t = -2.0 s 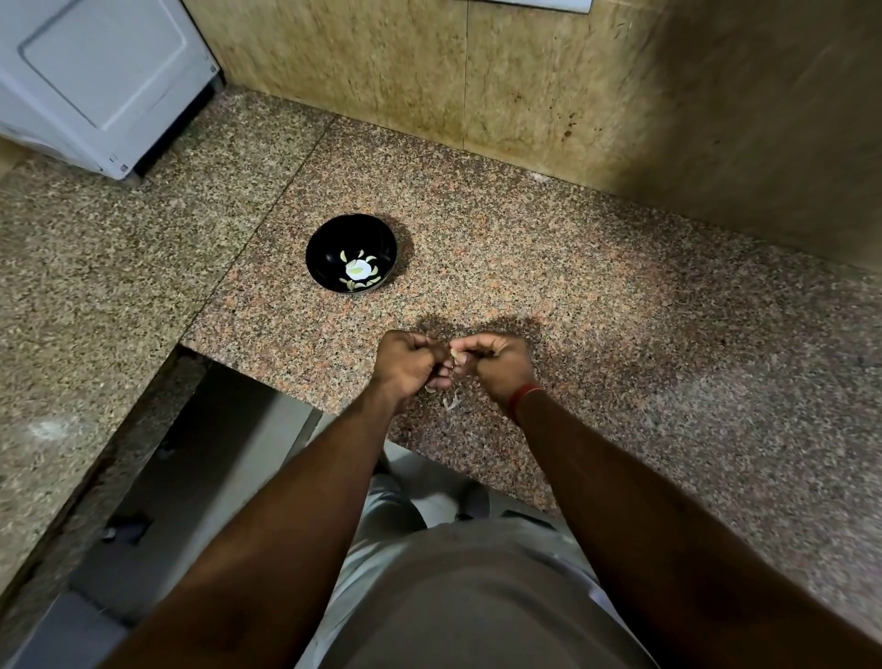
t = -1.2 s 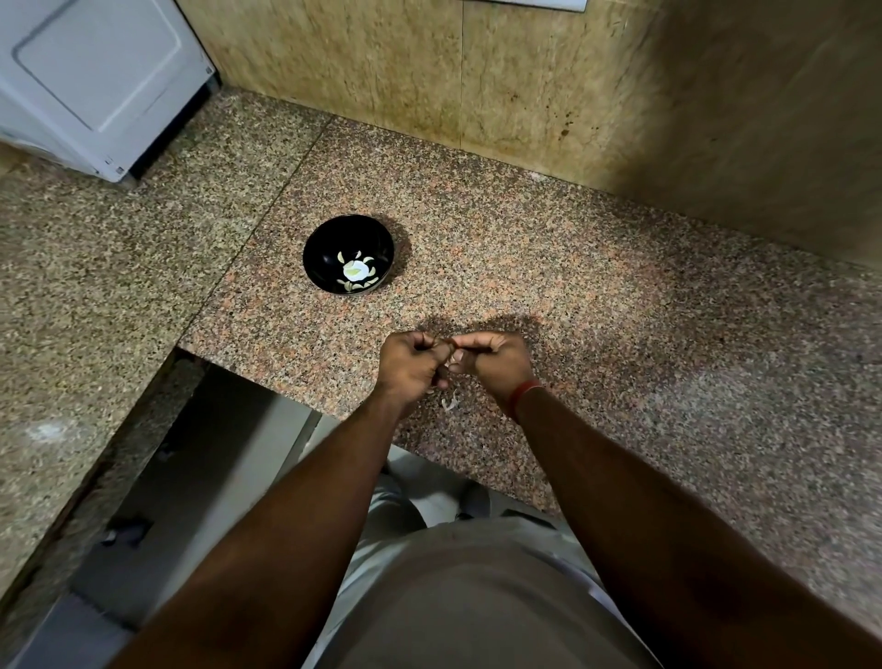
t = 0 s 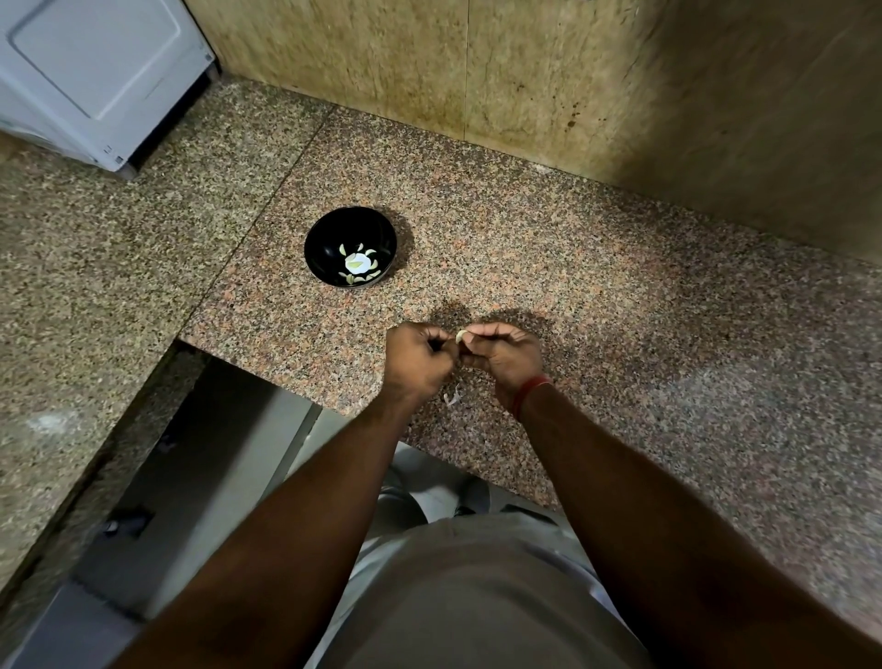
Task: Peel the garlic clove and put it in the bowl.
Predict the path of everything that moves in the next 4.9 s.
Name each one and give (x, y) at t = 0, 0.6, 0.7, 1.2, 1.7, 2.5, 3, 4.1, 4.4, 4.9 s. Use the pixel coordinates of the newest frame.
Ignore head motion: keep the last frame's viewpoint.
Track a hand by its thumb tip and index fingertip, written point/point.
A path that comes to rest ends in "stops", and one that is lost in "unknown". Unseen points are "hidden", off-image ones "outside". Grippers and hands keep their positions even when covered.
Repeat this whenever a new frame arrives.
garlic clove: (460, 337) (455, 341) (456, 341) (456, 337) (459, 339) (446, 355) (450, 353) (438, 340) (442, 340) (456, 345)
left hand: (451, 350)/(456, 348) (456, 355)/(455, 353) (455, 354)/(454, 352) (454, 350)/(449, 357) (437, 344)/(438, 345) (431, 368)/(435, 364) (439, 356)/(437, 354) (432, 345)/(430, 341) (435, 345)/(433, 340) (447, 346)/(449, 348)
right hand: (467, 345)/(469, 339) (469, 351)/(461, 343) (469, 350)/(461, 343) (461, 347)/(457, 336) (465, 348)/(462, 333) (455, 365)/(446, 350) (461, 357)/(450, 349) (466, 369)/(471, 355) (486, 371)/(473, 348) (465, 355)/(465, 346)

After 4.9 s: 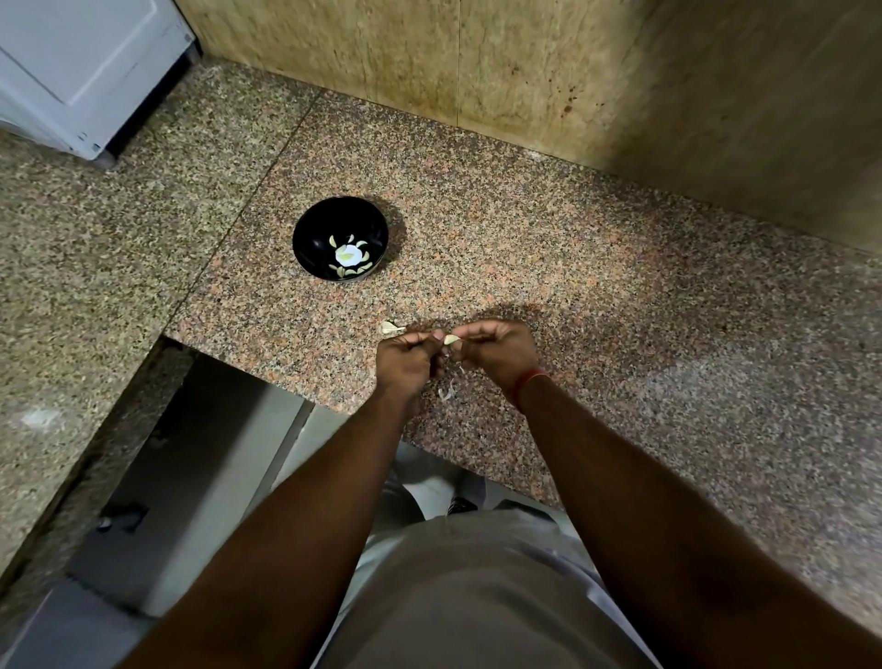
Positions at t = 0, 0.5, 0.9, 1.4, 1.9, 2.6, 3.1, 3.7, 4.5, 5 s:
garlic clove: (451, 339) (477, 320) stops
bunch of garlic peels: (445, 392) (445, 392) (451, 379) (454, 384) (455, 384) (455, 386) (452, 407) (449, 435) (426, 446) (419, 454)
left hand: (442, 340)/(443, 343) (412, 375)/(424, 365) (451, 389)/(438, 371) (423, 393)/(428, 388) (429, 396)/(432, 387) (414, 408)/(416, 392) (414, 414)/(421, 410) (398, 441)/(410, 433) (396, 443)/(409, 437) (395, 443)/(409, 441)
right hand: (460, 350)/(460, 340) (487, 332)/(484, 317) (481, 359)/(442, 343) (505, 379)/(469, 355) (493, 386)/(458, 366) (455, 400)/(453, 373) (471, 403)/(454, 401) (463, 449)/(446, 422) (443, 473)/(440, 467) (436, 466)/(430, 464)

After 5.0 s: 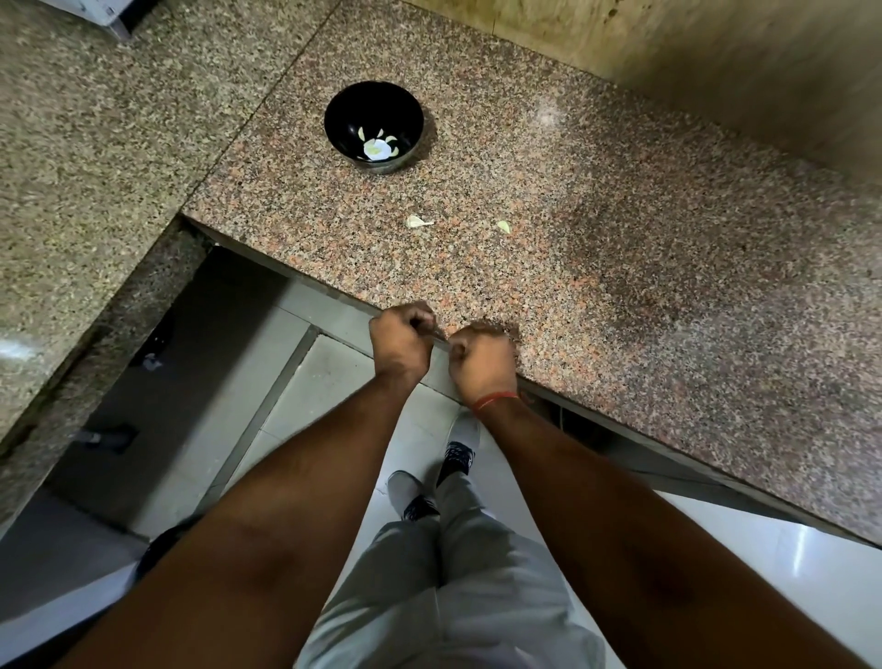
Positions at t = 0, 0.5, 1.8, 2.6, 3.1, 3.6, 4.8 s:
bunch of garlic peels: (444, 341) hidden (135, 597) hidden hidden hidden hidden
left hand: (419, 329)/(435, 326) (340, 376)/(340, 371) (139, 613)/(129, 610) (128, 619)/(132, 601) (106, 582)/(107, 569) (83, 471)/(76, 449) (439, 268)/(428, 203)
right hand: (460, 352)/(453, 351) (360, 368)/(360, 355) (149, 585)/(130, 587) (145, 609)/(134, 611) (115, 569)/(87, 563) (130, 446)/(104, 418) (507, 226)/(495, 231)

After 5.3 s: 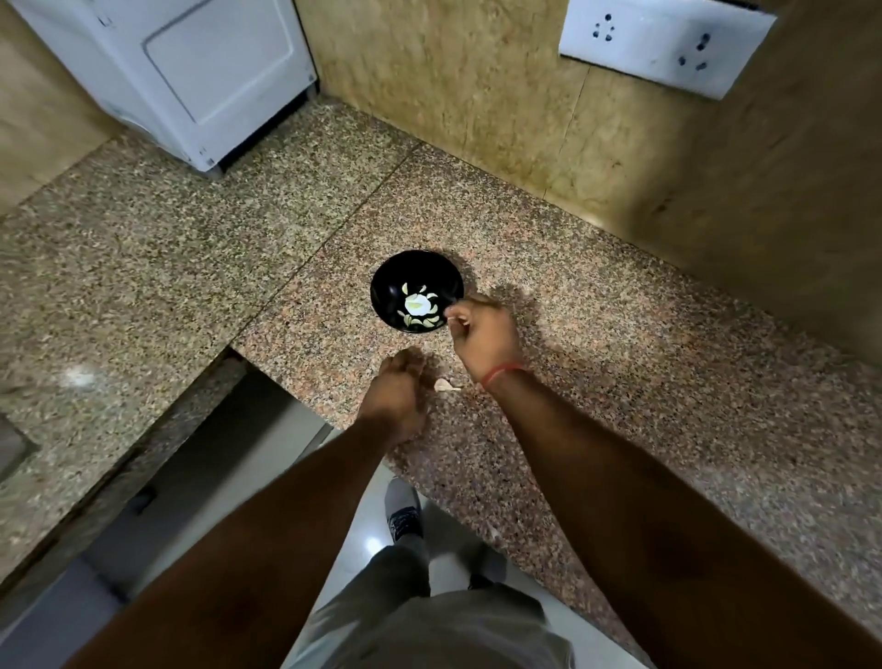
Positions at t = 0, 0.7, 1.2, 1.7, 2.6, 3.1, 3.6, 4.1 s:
garlic bulb piece with stem: (444, 385) (444, 385) (451, 416) (462, 420) (469, 414) stops
left hand: (423, 403)/(415, 352) (413, 412)/(425, 373) (440, 420)/(445, 411) (458, 434)/(459, 428) (457, 423)/(459, 426) (451, 414)/(455, 415) (443, 439)/(451, 440) (479, 499)/(484, 505)
right hand: (454, 321)/(445, 313) (443, 358)/(434, 350) (446, 414)/(445, 414) (461, 435)/(462, 418) (466, 427)/(468, 417) (469, 421)/(474, 412) (485, 429)/(487, 405) (511, 493)/(505, 510)

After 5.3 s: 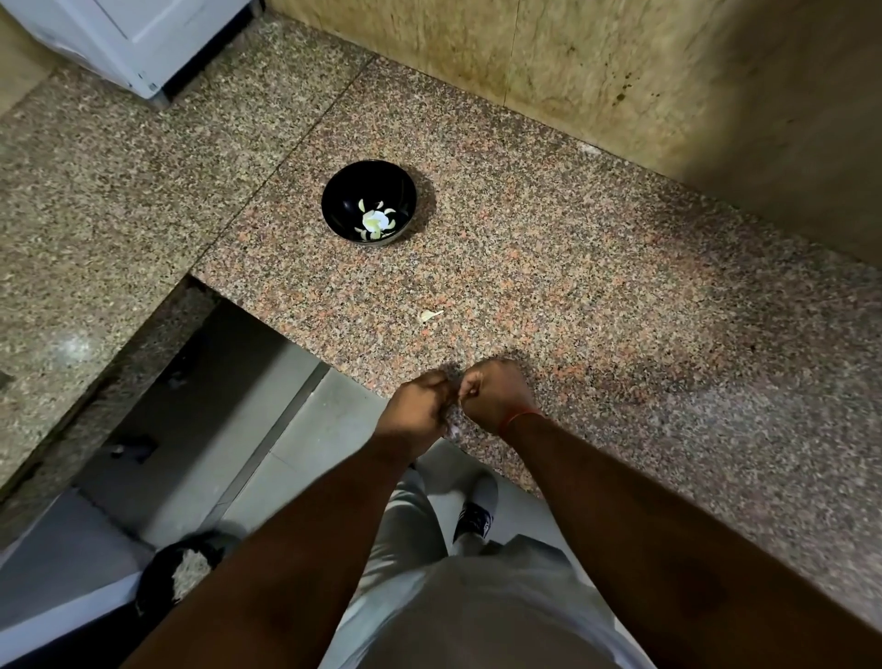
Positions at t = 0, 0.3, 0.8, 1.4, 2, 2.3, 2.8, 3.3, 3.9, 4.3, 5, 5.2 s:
garlic clove: hidden hidden (457, 394) (455, 394) (450, 390) (453, 392) (455, 392) (454, 383) (455, 370) (458, 363) stops
left hand: (441, 419)/(455, 398) (440, 417)/(456, 395) (440, 397)/(455, 397) (437, 391)/(448, 393) (439, 391)/(447, 393) (442, 393)/(447, 395) (447, 395)/(449, 400) (443, 387)/(446, 392) (440, 374)/(445, 377) (433, 366)/(443, 375) (452, 370)/(450, 376) (453, 372)/(449, 376)
right hand: (472, 397)/(464, 406) (467, 396)/(468, 405) (470, 401)/(460, 407) (464, 394)/(463, 402) (462, 398)/(457, 396) (461, 398)/(458, 390) (461, 397)/(460, 386) (458, 389)/(459, 375) (456, 380)/(461, 367) (462, 372)/(465, 360) stops

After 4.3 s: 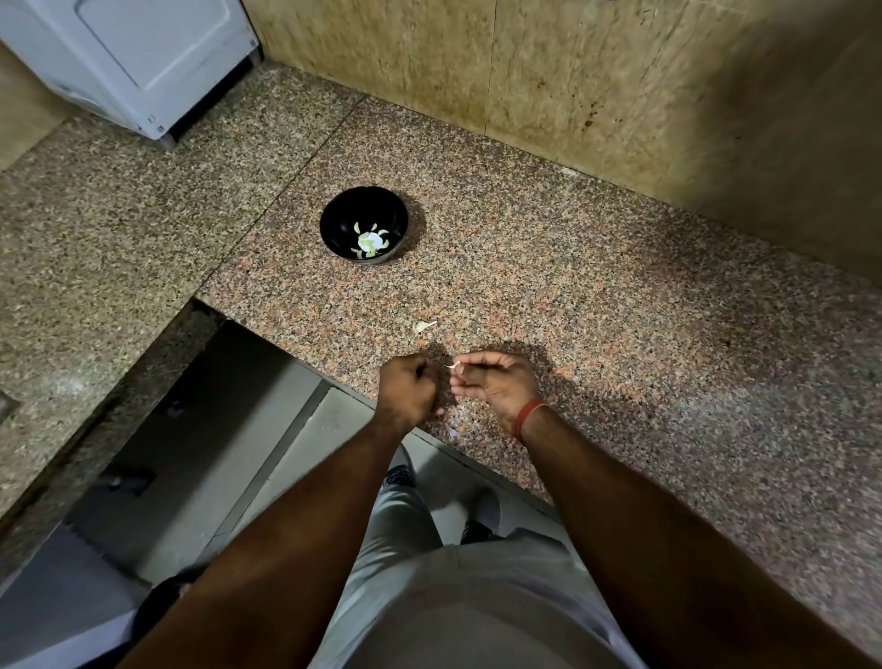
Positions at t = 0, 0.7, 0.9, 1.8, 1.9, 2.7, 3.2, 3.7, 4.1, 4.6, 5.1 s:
left hand: (429, 371)/(440, 379) (448, 373)/(446, 379) (449, 375)/(445, 379) (445, 377)/(443, 378) (444, 376)/(442, 377) (443, 367)/(444, 371) (434, 353)/(442, 372) (453, 365)/(454, 367) (444, 367)/(446, 369) (447, 364)/(447, 363) (440, 353)/(447, 360)
right hand: (457, 374)/(459, 363) (463, 376)/(460, 365) (463, 376)/(460, 364) (457, 374)/(455, 364) (456, 375)/(454, 361) (458, 372)/(456, 356) (463, 363)/(460, 345) (465, 366)/(461, 354) (465, 367)/(463, 356) (463, 363)/(456, 344) (468, 363)/(466, 349)

